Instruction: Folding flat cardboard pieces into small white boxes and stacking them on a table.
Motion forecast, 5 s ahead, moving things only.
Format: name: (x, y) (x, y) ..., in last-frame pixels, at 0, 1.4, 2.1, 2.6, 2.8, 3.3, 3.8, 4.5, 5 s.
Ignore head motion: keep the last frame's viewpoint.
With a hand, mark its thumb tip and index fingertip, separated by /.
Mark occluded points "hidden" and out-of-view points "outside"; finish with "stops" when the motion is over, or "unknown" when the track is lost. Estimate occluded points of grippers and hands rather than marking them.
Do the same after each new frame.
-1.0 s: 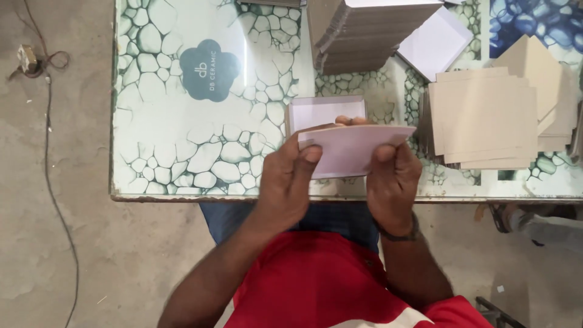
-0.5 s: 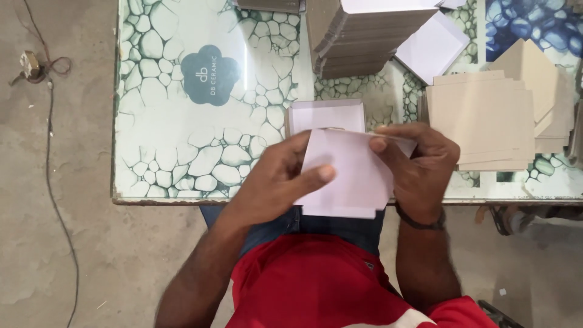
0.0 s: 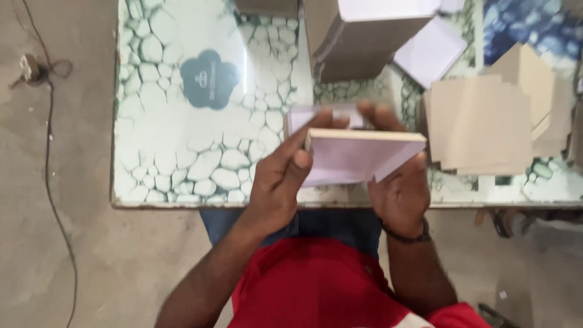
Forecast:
white and tan cardboard box blank: (355, 157) (324, 124) (324, 124) (324, 124) (324, 124) (324, 124) (324, 124) hidden hidden
white and tan cardboard box blank: (479, 124) (479, 124) (448, 154) (339, 163) (348, 168) (354, 182) (373, 168) (345, 151) (333, 152)
left hand: (306, 156)/(324, 117) (290, 143)/(278, 118) (333, 170)/(325, 129) (313, 159)/(315, 127) (292, 174)/(329, 140) (320, 174)/(333, 148) (334, 183)/(337, 128) (303, 142)/(296, 118) (297, 146)/(285, 106)
right hand: (416, 160)/(388, 116) (421, 140)/(490, 89) (508, 163)/(516, 127) (363, 171)/(366, 136) (403, 176)/(377, 140) (394, 162)/(399, 141) (420, 162)/(406, 120) (371, 133)/(393, 99) (367, 127)/(378, 102)

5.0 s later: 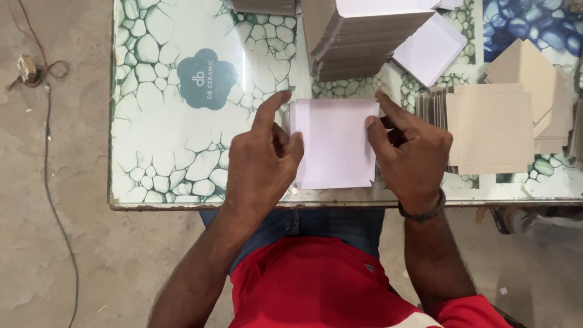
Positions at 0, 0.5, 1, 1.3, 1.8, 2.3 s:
white and tan cardboard box blank: (489, 128) (489, 128) (489, 128) (512, 123) (354, 145) (349, 152)
left hand: (298, 137)/(284, 94) (296, 137)/(289, 108) (302, 141)/(294, 114) (316, 151)/(307, 119) (316, 143)/(310, 110) (314, 147)/(314, 127)
right hand: (372, 117)/(383, 90) (381, 119)/(398, 96) (442, 126)/(524, 74) (459, 132)/(539, 75) (377, 152)/(383, 116) (374, 162)/(368, 147)

